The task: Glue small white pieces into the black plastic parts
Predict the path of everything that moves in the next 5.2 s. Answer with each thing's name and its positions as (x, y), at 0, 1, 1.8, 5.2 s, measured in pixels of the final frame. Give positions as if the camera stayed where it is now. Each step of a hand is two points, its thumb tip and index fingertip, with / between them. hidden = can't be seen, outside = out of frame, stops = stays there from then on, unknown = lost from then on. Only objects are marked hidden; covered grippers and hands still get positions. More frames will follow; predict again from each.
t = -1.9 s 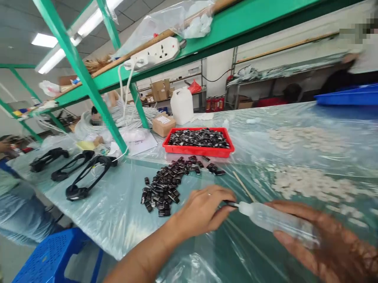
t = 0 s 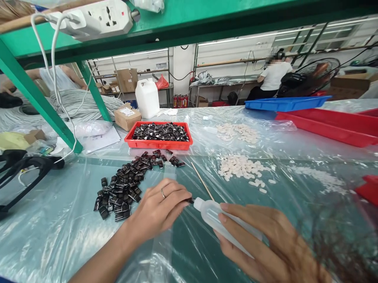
translucent glue bottle: (226, 222) (194, 204) stops
small black plastic part: (188, 200) (179, 189) (192, 206) (206, 229)
left hand: (184, 203)/(193, 197) (175, 191)/(187, 185) (190, 210)/(196, 202) (209, 237)/(217, 225)
right hand: (227, 241)/(215, 220) (214, 204)/(216, 192) (224, 201)/(218, 197) (224, 199)/(230, 199)

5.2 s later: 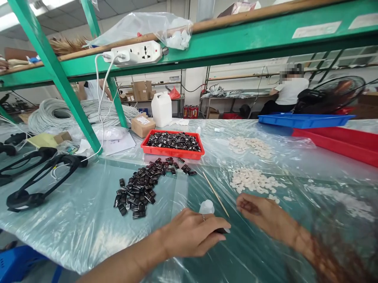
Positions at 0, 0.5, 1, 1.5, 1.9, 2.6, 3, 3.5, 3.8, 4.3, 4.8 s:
translucent glue bottle: (207, 208) (207, 208) (207, 208) (207, 208) (207, 208) (207, 208) (207, 208) (208, 216) (211, 215) (230, 197) (228, 201)
small black plastic part: (220, 230) (216, 222) (218, 220) (225, 234) (227, 236) (176, 169) hidden hidden hidden hidden hidden
small black plastic part: hidden hidden hidden hidden hidden hidden hidden (175, 186) (179, 184) (200, 185) (197, 193)
small white piece: hidden hidden (227, 222) (231, 234) (231, 236) hidden hidden hidden hidden hidden hidden
left hand: (224, 238)/(231, 228) (222, 229)/(225, 221) (217, 226)/(221, 219) (220, 234)/(230, 231) (223, 237)/(232, 242) (179, 165)/(180, 162) (168, 166)/(165, 160) (184, 188)/(183, 183) (183, 187)/(181, 180) (204, 182)/(203, 188) (199, 199)/(202, 193)
right hand: (237, 207)/(244, 208) (233, 221)/(235, 223) (232, 226)/(233, 230) (234, 237)/(236, 236) (232, 242)/(237, 240) (232, 198)/(240, 209) (224, 211)/(218, 199) (209, 224)/(208, 213) (211, 223)/(209, 215) (228, 203)/(225, 190) (234, 206)/(227, 195)

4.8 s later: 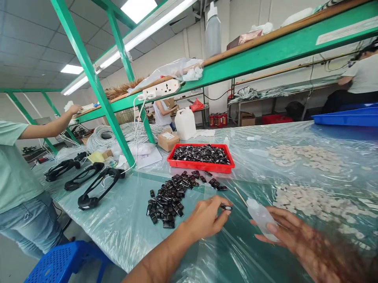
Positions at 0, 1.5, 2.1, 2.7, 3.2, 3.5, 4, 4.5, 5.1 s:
translucent glue bottle: (263, 219) (272, 228) (274, 233) (288, 227) (280, 235) (281, 235) (282, 240) (284, 244) (257, 222)
small black plastic part: (226, 208) (236, 211) (237, 212) (234, 213) (229, 211) (234, 211) (239, 216) (239, 216) (225, 200)
left hand: (229, 215)/(232, 209) (233, 212)/(241, 210) (234, 214)/(241, 212) (245, 225)/(237, 207) (232, 216)/(235, 212) (231, 215)/(239, 210) (232, 216)/(247, 213) (233, 218)/(245, 214) (228, 206)/(231, 200)
right hand: (268, 224)/(262, 213) (276, 235)/(263, 218) (276, 241)/(260, 222) (281, 231)/(282, 215) (275, 240)/(270, 221) (277, 240)/(271, 221) (280, 241)/(272, 228) (279, 246)/(271, 231) (257, 228)/(256, 215)

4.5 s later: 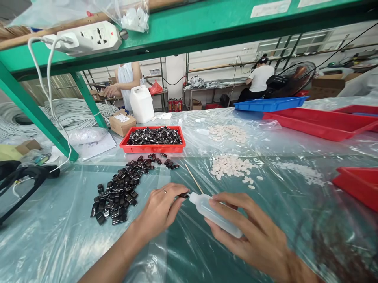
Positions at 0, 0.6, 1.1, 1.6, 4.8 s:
translucent glue bottle: (216, 214) (198, 196) (189, 205) stops
small black plastic part: (184, 196) (173, 183) (174, 183) (178, 189) (176, 203)
left hand: (179, 198)/(189, 192) (175, 188)/(178, 181) (175, 189)/(178, 181) (180, 194)/(184, 188) (181, 205)/(181, 205)
right hand: (213, 216)/(207, 207) (198, 202)/(198, 190) (223, 171)/(224, 168) (223, 170)/(226, 173) unknown

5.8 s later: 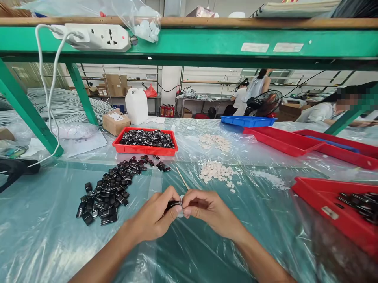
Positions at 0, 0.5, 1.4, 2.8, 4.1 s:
left hand: (182, 207)/(177, 209) (187, 211)/(183, 216) (175, 207)/(181, 204) (178, 203)/(179, 202) (180, 210)/(179, 210)
right hand: (182, 214)/(185, 210) (186, 212)/(187, 214) (185, 199)/(185, 209) (188, 194)/(190, 200) (186, 205)/(185, 209)

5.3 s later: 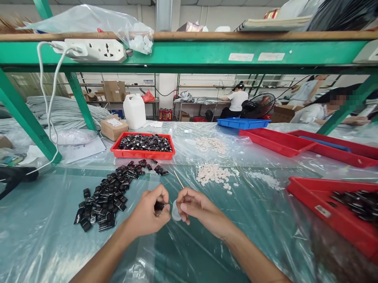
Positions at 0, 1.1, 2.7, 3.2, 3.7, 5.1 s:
translucent glue bottle: (176, 211) (176, 211) (176, 211) (176, 211) (176, 211) (182, 191)
small black plastic part: hidden hidden hidden (165, 171) hidden (162, 185)
left hand: (168, 209)/(164, 206) (171, 199)/(168, 202) unknown
right hand: (180, 205)/(180, 205) (195, 180)/(196, 188) (182, 184)/(181, 183) (182, 184)/(181, 186) (180, 186)/(180, 189) (181, 200)/(182, 190)

